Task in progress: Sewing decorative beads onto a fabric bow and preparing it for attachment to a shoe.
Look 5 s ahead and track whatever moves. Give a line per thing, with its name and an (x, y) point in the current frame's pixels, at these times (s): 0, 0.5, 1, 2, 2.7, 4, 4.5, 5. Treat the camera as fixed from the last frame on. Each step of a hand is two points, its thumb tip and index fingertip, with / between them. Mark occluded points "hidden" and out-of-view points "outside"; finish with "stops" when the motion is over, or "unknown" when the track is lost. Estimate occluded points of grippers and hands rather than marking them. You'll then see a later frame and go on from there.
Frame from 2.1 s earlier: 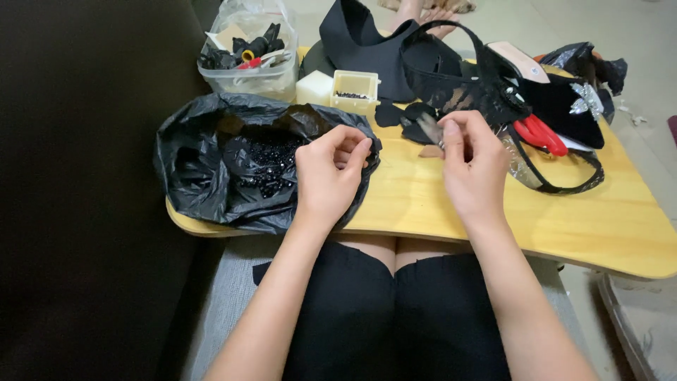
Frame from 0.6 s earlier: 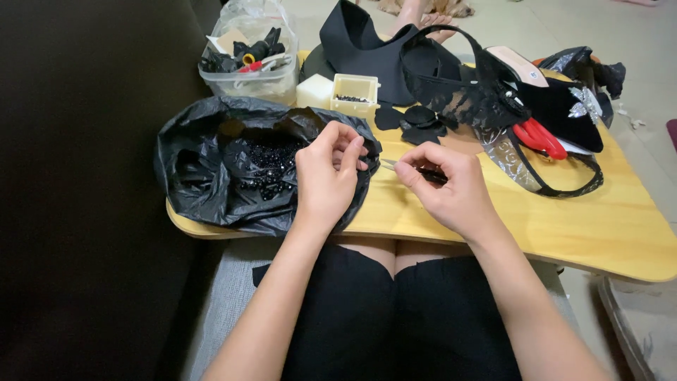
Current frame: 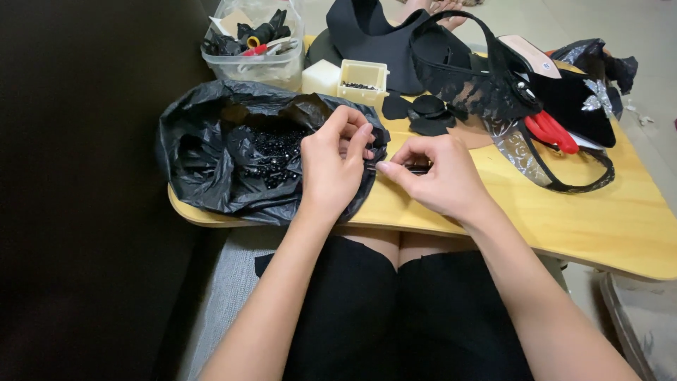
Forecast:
black metal thread snips: (413, 167) (417, 154) (473, 154) stops
thin sewing needle: hidden hidden hidden (445, 129) (408, 141) (403, 156) (429, 128) (448, 123)
left hand: (368, 124)/(370, 131) (360, 122)/(364, 128) (357, 123)/(361, 129) (388, 145)/(388, 146) (387, 145)/(388, 149) (389, 154)/(388, 156) (357, 126)/(367, 133) (343, 121)/(349, 128)
right hand: (386, 169)/(389, 170) (397, 154)/(398, 158) (397, 144)/(401, 147) (423, 128)/(431, 122) (404, 139)/(411, 137) (410, 136)/(406, 148) (424, 128)/(413, 145) (443, 125)/(430, 134)

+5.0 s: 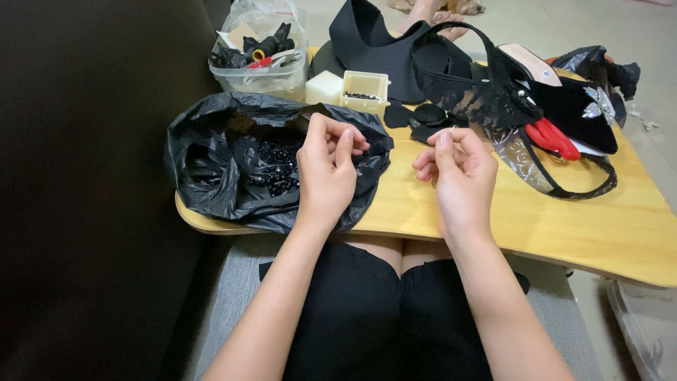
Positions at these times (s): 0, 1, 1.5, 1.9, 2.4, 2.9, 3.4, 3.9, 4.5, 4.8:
white wax block: (325, 88) (325, 88) (325, 88) (325, 88) (325, 88) (336, 95) (391, 103) (415, 149) (416, 148) (409, 142)
left hand: (344, 129)/(350, 135) (357, 133)/(346, 126) (330, 113)/(321, 104) (238, 106)/(241, 101) (291, 81)/(297, 68) (319, 93)/(332, 71) (387, 124)/(378, 79) (419, 172)/(408, 140) (418, 170)/(406, 141) (422, 161)/(395, 134)
right hand: (443, 132)/(430, 141) (436, 133)/(423, 135) (434, 135)/(421, 135) (436, 133)/(423, 135) (434, 138)/(421, 139) (433, 141)/(421, 140) (466, 140)/(462, 139) (441, 141)/(434, 145) (417, 144)/(425, 135) (485, 130)/(475, 120)

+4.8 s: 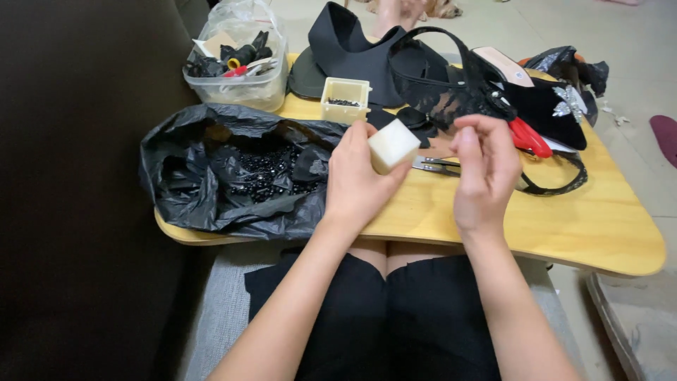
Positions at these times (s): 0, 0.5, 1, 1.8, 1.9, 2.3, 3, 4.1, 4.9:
black metal thread snips: (444, 166) (454, 159) (467, 161) (498, 185) (506, 182) (480, 167) stops
white wax block: (392, 146) (400, 134) (392, 141) stops
black thread spool with yellow core: (240, 58) (240, 58) (240, 58) (240, 58) (242, 57) (248, 53) (390, 161) (404, 170) (467, 133)
left hand: (405, 164)/(378, 139) (410, 153)/(372, 110) (380, 156)/(374, 134) (328, 115)/(332, 94) (265, 79)/(263, 65) (242, 60)/(221, 65) (386, 171)/(379, 153) (378, 169)/(378, 169) (337, 152)/(342, 153)
right hand: (463, 133)/(453, 124) (449, 170)/(446, 157) (450, 159)/(450, 145) (430, 163)/(428, 147) (432, 167)/(432, 148) (431, 170)/(432, 152) (417, 151)/(410, 149) (420, 152)/(415, 158) (490, 121)/(489, 130)

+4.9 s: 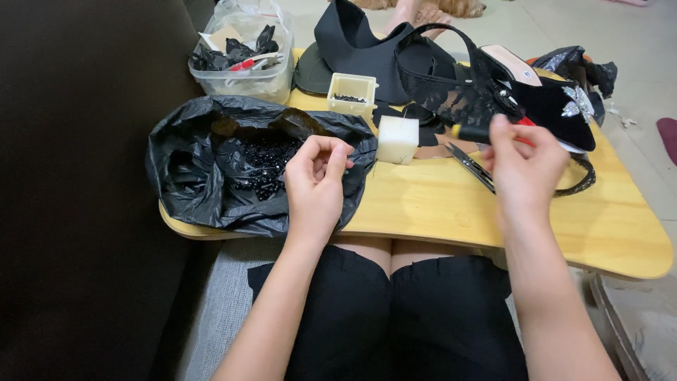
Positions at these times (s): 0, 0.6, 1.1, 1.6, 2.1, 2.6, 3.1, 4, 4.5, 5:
black thread spool with yellow core: (478, 133) (452, 139) (458, 134) stops
red-tipped needle threader: (243, 65) (251, 66) (256, 68) outside (336, 159) (344, 179) (350, 182) stops
thin sewing needle: (404, 112) (404, 112) (406, 115) (403, 117) (430, 102) (392, 150) (383, 161) stops
left hand: (344, 150)/(348, 152) (227, 69)/(238, 53) (257, 71)/(251, 68) outside (358, 141)/(364, 144) (365, 167)/(374, 162) (376, 165)/(379, 162) (380, 166)/(384, 162) stops
right hand: (500, 121)/(499, 130) (461, 147)/(465, 146) (408, 123)/(407, 113) (411, 116)/(407, 121) (443, 93)/(438, 103) (397, 148)/(393, 147) (380, 164)/(387, 169) (381, 165)/(394, 164) stops

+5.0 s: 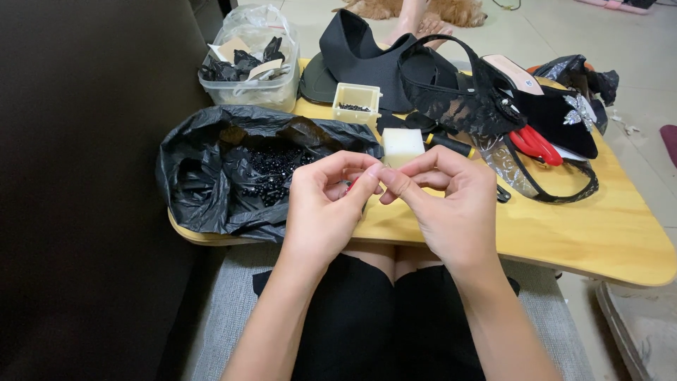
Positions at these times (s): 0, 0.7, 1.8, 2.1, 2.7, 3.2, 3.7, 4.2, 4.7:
red-tipped needle threader: (350, 187) (350, 187) (364, 189) (363, 191) (358, 182) (367, 173) (395, 168) (397, 176) (442, 163)
left hand: (376, 171)/(381, 165) (376, 171)/(381, 165) (353, 148)/(386, 169) (351, 145)/(388, 172) (333, 142)/(366, 167) (348, 134)/(345, 142) (362, 152)/(372, 151) (381, 161)/(378, 157) (408, 157)/(403, 154)
right hand: (378, 172)/(391, 173) (377, 172)/(389, 175) (379, 174)/(388, 174) (374, 184)/(382, 182) (370, 181)/(372, 180) (365, 186)/(370, 187) (393, 176)/(383, 183) (401, 184)/(393, 183) (446, 165)/(445, 156)

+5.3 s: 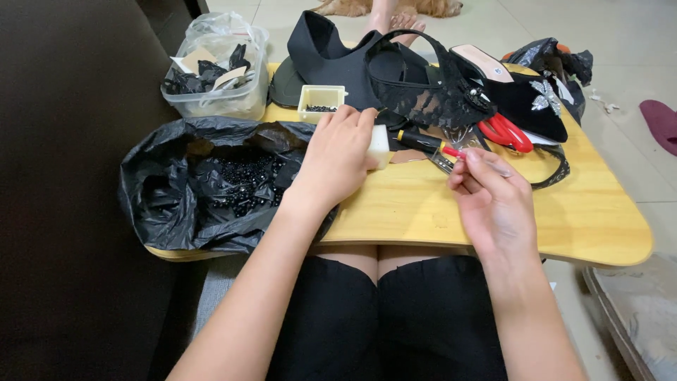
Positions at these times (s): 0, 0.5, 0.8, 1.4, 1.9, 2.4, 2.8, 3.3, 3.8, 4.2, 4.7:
white wax block: (377, 147) (358, 139) stops
red-tipped needle threader: (461, 156) (460, 156) (468, 155) (485, 150) (482, 150) (481, 152) (458, 119) (420, 137) (415, 144) stops
small yellow bead box: (322, 103) (305, 97) (309, 102) stops
left hand: (369, 164)/(372, 113) (340, 127)/(348, 109) (346, 160)/(347, 150) (406, 142)/(415, 128) (412, 120)/(413, 122) (395, 111)/(394, 113) (403, 163)/(397, 153) (392, 173)/(380, 154) (373, 157)/(361, 139) (341, 142)/(331, 130) (329, 159)/(318, 146)
right hand: (470, 154)/(468, 149) (471, 155)/(468, 151) (481, 153)/(477, 149) (502, 151)/(497, 149) (501, 151)/(494, 149) (498, 152)/(492, 152) (475, 123)/(472, 120) (435, 135)/(433, 135) (430, 142)/(429, 139) stops

